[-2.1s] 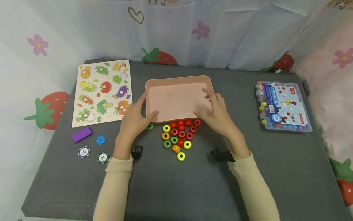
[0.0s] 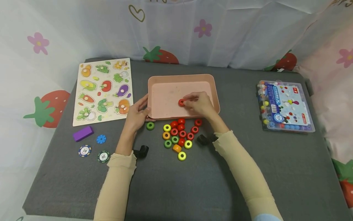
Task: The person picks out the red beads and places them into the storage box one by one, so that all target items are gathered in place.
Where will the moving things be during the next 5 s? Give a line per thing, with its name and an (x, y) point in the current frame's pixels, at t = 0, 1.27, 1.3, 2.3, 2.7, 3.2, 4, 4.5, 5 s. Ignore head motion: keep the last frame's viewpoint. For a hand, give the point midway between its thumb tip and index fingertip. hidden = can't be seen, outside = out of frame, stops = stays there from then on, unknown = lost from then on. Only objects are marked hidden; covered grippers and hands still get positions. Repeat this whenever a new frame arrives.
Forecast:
red bead: (181, 127) (181, 125) (181, 124) (193, 100) stops
red bead: (174, 125) (174, 125) (174, 125) (174, 125) (174, 125) (174, 125) (176, 128) (176, 130) (183, 107)
right hand: (181, 102) (179, 123) (179, 121) (190, 99) (192, 96) (174, 121) (173, 130) (171, 129) (180, 107)

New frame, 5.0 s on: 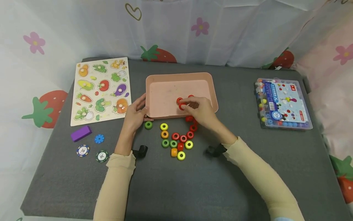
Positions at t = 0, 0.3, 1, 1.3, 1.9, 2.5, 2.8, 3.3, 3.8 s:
red bead: (196, 123) (196, 123) (196, 122) (196, 122) (195, 125) (194, 105) (193, 106) stops
right hand: (178, 106) (183, 107) (183, 119) (193, 121) (190, 125) (189, 106) (187, 108) (188, 106) (190, 125)

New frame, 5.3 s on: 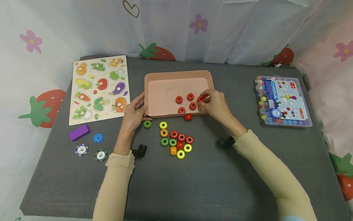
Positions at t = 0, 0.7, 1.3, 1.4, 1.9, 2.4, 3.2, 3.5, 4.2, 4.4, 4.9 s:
red bead: (188, 117) (188, 117) (186, 120) (184, 122) (180, 126) (184, 115) (185, 103) stops
red bead: (181, 138) (181, 138) (181, 138) (181, 138) (181, 138) (181, 138) (181, 138) (181, 138) (179, 137) (176, 128) (175, 106)
right hand: (196, 101) (193, 105) (186, 122) (184, 124) (177, 127) (180, 117) (183, 106) (179, 126) (176, 136) (174, 128) (172, 106)

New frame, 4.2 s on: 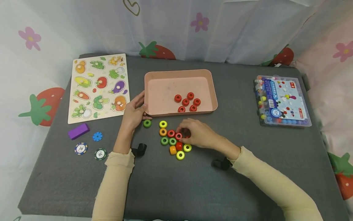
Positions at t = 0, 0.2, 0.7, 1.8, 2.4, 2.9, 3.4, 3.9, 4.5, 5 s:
red bead: (179, 136) (176, 127) (175, 105) stops
red bead: (189, 139) (189, 139) (189, 139) (189, 139) (186, 133) (186, 104) (181, 101) stops
red bead: (179, 146) (179, 146) (179, 146) (179, 146) (179, 146) (179, 146) (179, 146) (179, 146) (182, 134) (188, 104)
right hand: (176, 135) (174, 127) (172, 105) (184, 132) (183, 134) (182, 107) (178, 101) (177, 122) (178, 133) (185, 105)

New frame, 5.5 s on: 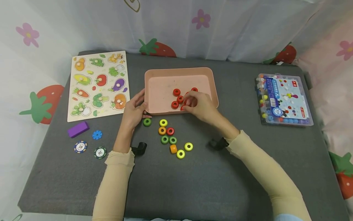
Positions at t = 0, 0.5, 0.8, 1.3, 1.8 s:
red bead: (170, 131) (170, 131) (169, 131) (170, 130) (183, 99)
right hand: (181, 105) (171, 127) (169, 129) (167, 129) (179, 102)

